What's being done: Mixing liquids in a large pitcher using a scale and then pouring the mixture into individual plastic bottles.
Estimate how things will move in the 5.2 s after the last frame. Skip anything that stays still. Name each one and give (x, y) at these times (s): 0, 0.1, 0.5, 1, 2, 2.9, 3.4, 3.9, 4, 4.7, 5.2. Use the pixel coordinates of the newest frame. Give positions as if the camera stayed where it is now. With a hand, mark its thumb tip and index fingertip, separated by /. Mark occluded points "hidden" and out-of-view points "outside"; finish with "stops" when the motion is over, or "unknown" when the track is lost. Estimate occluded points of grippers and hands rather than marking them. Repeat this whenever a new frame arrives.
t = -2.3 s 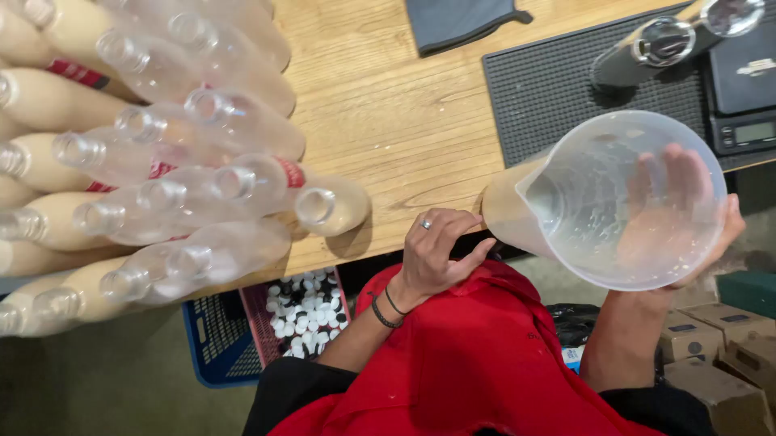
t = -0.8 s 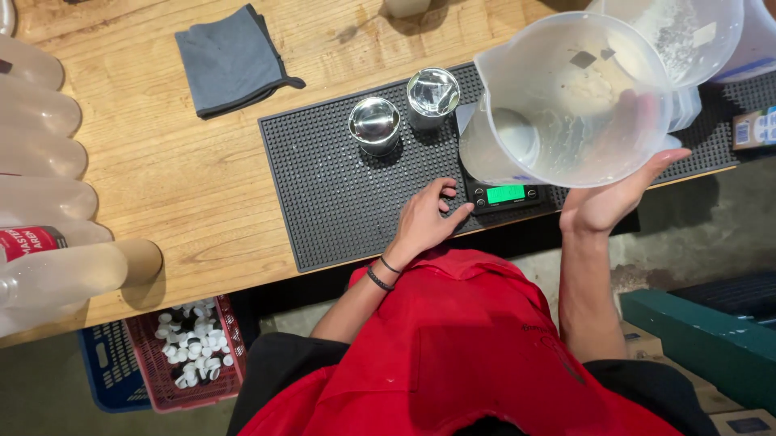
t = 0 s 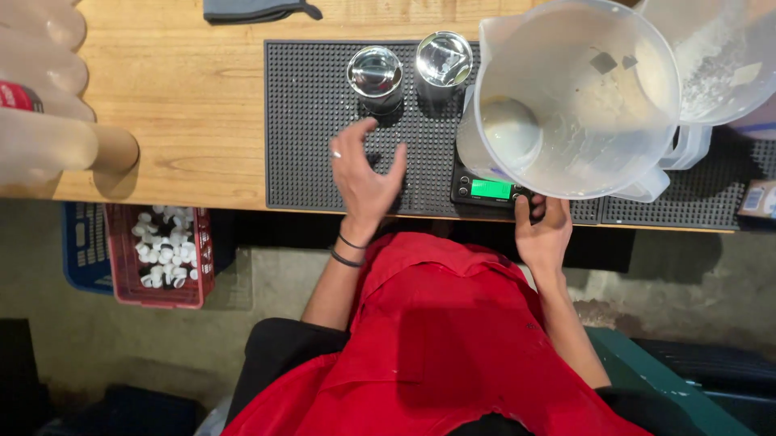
large clear plastic mixing pitcher: (564, 107) (564, 107) (564, 107) (564, 107) (564, 107) (564, 107) (564, 107) (564, 107) (581, 108) (504, 104) (525, 96)
black digital scale with green display: (492, 166) (492, 166) (492, 166) (492, 166) (492, 166) (492, 166) (492, 166) (490, 163) (489, 163) (446, 172) (449, 159)
tin can with shiny lid: (376, 79) (376, 79) (376, 79) (352, 70) (301, 72) stops
tin can with shiny lid: (443, 67) (443, 67) (443, 67) (443, 67) (454, 70) (372, 68) stops
left hand: (400, 146)/(373, 118) (377, 131)/(335, 101) (375, 131)/(340, 83) (351, 102)/(338, 41) (320, 134)/(318, 135) (299, 144)/(305, 152) (408, 192)/(405, 193) (465, 206)/(453, 165) (469, 207)/(453, 168) (440, 204)/(407, 174) (436, 200)/(410, 152)
right hand: (522, 200)/(534, 201) (510, 208)/(514, 207) (402, 167)/(417, 126) (360, 106)/(376, 68) (429, 87)/(493, 76) (358, 91)/(414, 49) (497, 203)/(517, 197) (540, 186)/(535, 194) (536, 185)/(532, 194) (479, 190)/(495, 184) (462, 201)/(486, 186)

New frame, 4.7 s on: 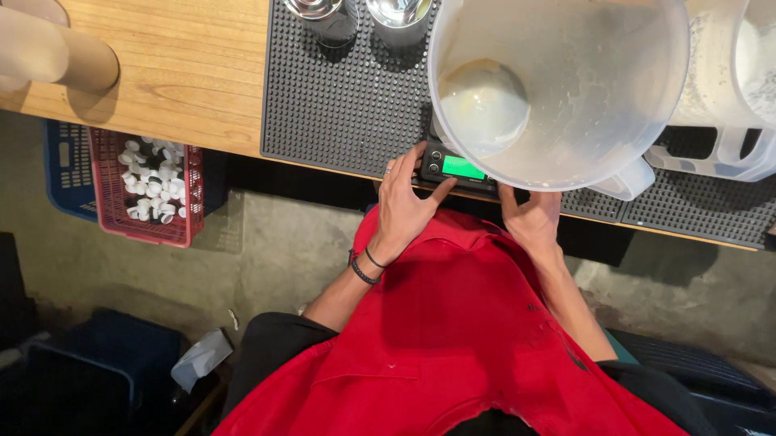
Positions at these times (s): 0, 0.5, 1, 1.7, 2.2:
large clear plastic mixing pitcher: (552, 79) (576, 73) (584, 79) (580, 67) (586, 67)
black digital scale with green display: (468, 148) (474, 133) stops
left hand: (456, 183)/(426, 144) (451, 177)/(432, 119) (445, 177)/(422, 116) (470, 143)/(448, 41) (394, 148)/(392, 152)
right hand: (501, 173)/(520, 170) (479, 181)/(509, 169) (490, 171)/(540, 145) (498, 141)/(564, 83) (502, 175)/(504, 179)

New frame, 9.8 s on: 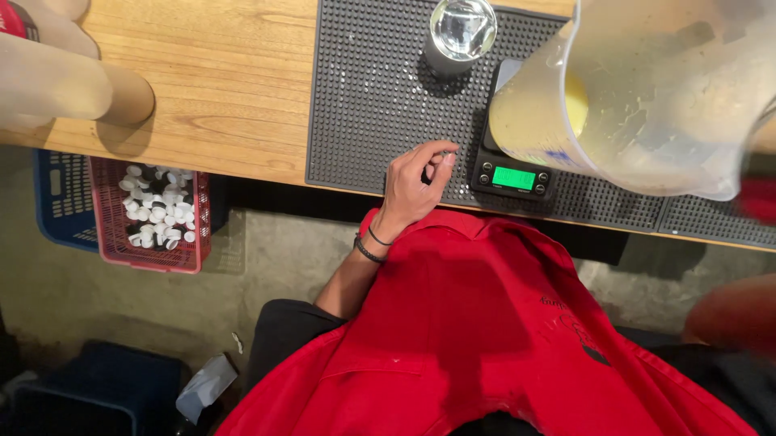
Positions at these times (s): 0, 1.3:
left hand: (450, 157)/(455, 150) (464, 202)/(466, 204)

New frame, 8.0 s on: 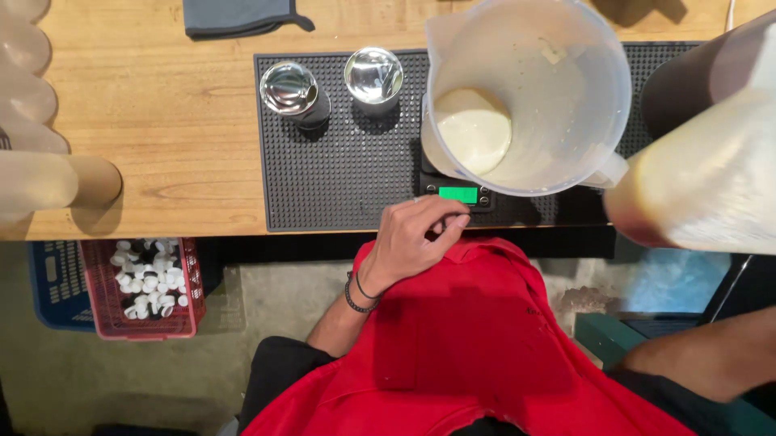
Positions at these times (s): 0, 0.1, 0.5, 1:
smaller clear pitcher of white creamer: hidden (710, 146) (651, 55) (635, 49)
left hand: (465, 218)/(468, 212) (476, 225)/(476, 225) (530, 242)/(527, 244) (583, 250)/(579, 250)

